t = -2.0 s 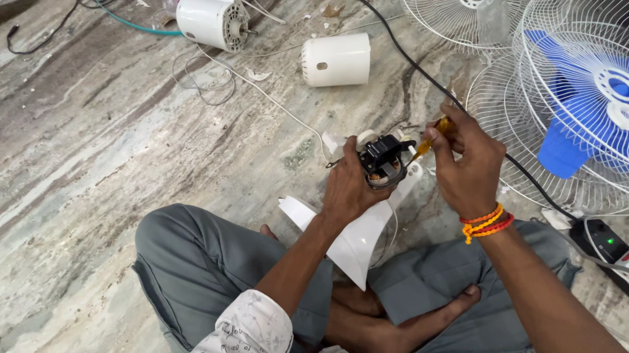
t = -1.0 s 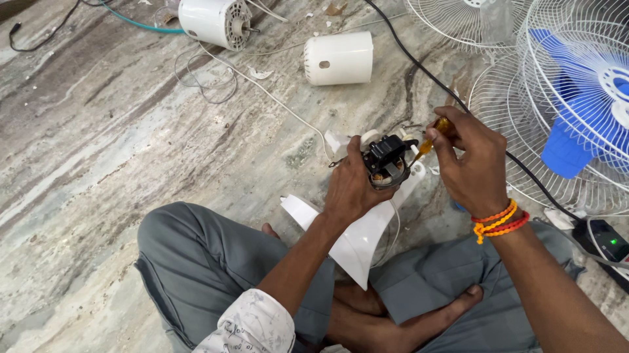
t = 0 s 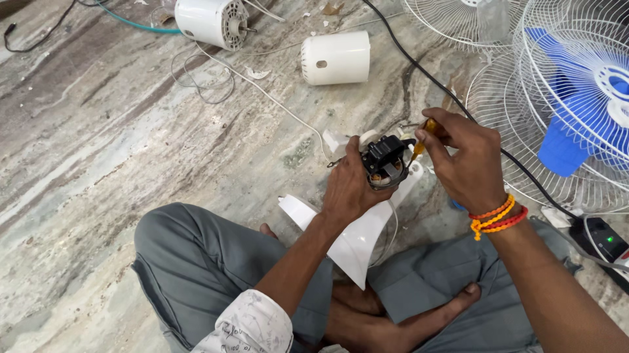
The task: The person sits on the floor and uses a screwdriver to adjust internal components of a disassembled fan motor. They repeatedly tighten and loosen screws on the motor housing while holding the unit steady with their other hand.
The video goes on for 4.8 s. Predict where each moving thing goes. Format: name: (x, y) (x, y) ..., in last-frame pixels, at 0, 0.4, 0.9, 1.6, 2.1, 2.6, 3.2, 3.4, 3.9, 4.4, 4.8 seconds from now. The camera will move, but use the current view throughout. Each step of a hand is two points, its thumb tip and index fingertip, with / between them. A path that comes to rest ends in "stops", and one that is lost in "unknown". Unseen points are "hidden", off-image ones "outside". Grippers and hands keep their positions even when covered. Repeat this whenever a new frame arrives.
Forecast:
right hand: (419, 132)/(425, 112) (416, 127)/(423, 110) (417, 128)/(418, 114) (416, 130)/(410, 118) (419, 131)/(426, 105) (419, 132)/(423, 115) (448, 105)/(450, 138) (434, 104)/(436, 134) (449, 104)/(430, 131) (451, 93)/(450, 131) (419, 99)/(429, 132)

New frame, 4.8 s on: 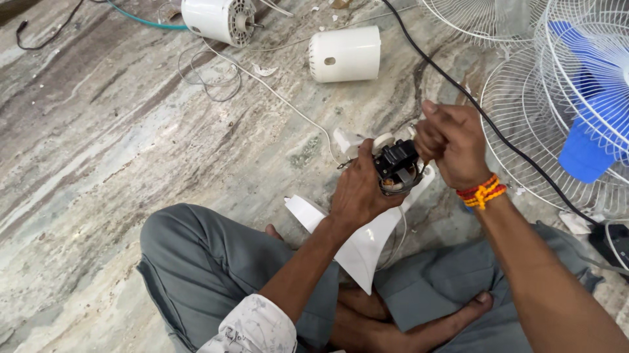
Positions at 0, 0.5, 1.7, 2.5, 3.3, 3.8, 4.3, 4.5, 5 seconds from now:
yellow-handled screwdriver: (429, 159) (437, 155) (437, 153) (441, 160) (441, 161) (435, 167) (454, 162) (459, 163) (451, 168)
right hand: (435, 101)/(444, 136) (483, 94)/(458, 132) (435, 132)/(452, 134) (439, 154)/(473, 155) (439, 156)/(466, 159) (433, 166)/(457, 155) (449, 178)/(450, 164) (450, 177)/(449, 166) (446, 175)/(451, 169)

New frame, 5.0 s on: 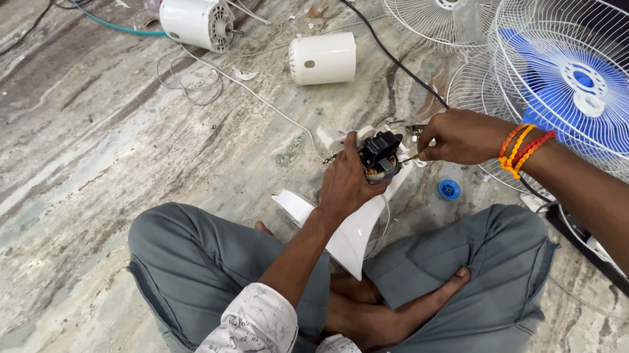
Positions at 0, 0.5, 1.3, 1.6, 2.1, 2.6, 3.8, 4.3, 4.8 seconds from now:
yellow-handled screwdriver: (423, 154) (408, 159) (410, 158) (407, 159) (413, 156) (415, 156) (407, 163) (419, 159) (413, 157)
right hand: (419, 159)/(423, 155) (418, 151)/(431, 149) (417, 154)/(437, 152) (413, 156)/(420, 153) (420, 156)/(432, 154) (417, 154)/(428, 159) (435, 162)/(438, 162) (435, 167)/(427, 153) (395, 164)/(399, 160)

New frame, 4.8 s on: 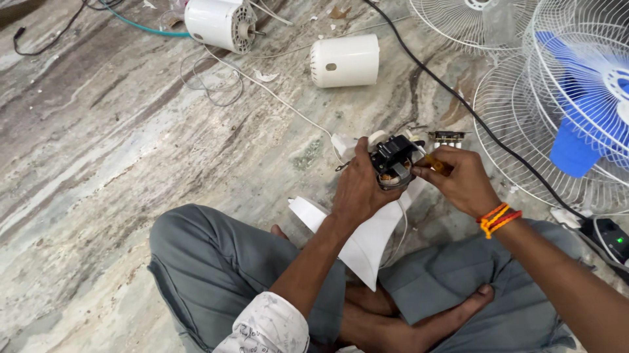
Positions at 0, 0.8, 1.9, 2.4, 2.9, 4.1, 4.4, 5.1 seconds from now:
yellow-handled screwdriver: (435, 165) (433, 165) (397, 218) (400, 186) (404, 170) (380, 151) (378, 151) (374, 138)
black and metal fan motor: (393, 161) (391, 160) (344, 137) (348, 142) (351, 144) (354, 141) stops
white plastic fan base: (367, 232) (366, 231) (352, 187) (360, 194) (357, 196) stops
left hand: (404, 186)/(363, 138) (401, 188)/(361, 134) (354, 165)/(315, 114) (356, 177)/(320, 116) (359, 177)/(323, 121) (361, 177)/(331, 120) stops
right hand: (415, 171)/(420, 168) (417, 170)/(414, 164) (389, 229)/(385, 208) (397, 194)/(402, 180) (405, 170)/(405, 167) (377, 152)/(379, 148) (375, 155)/(376, 148) (359, 140)/(383, 120)

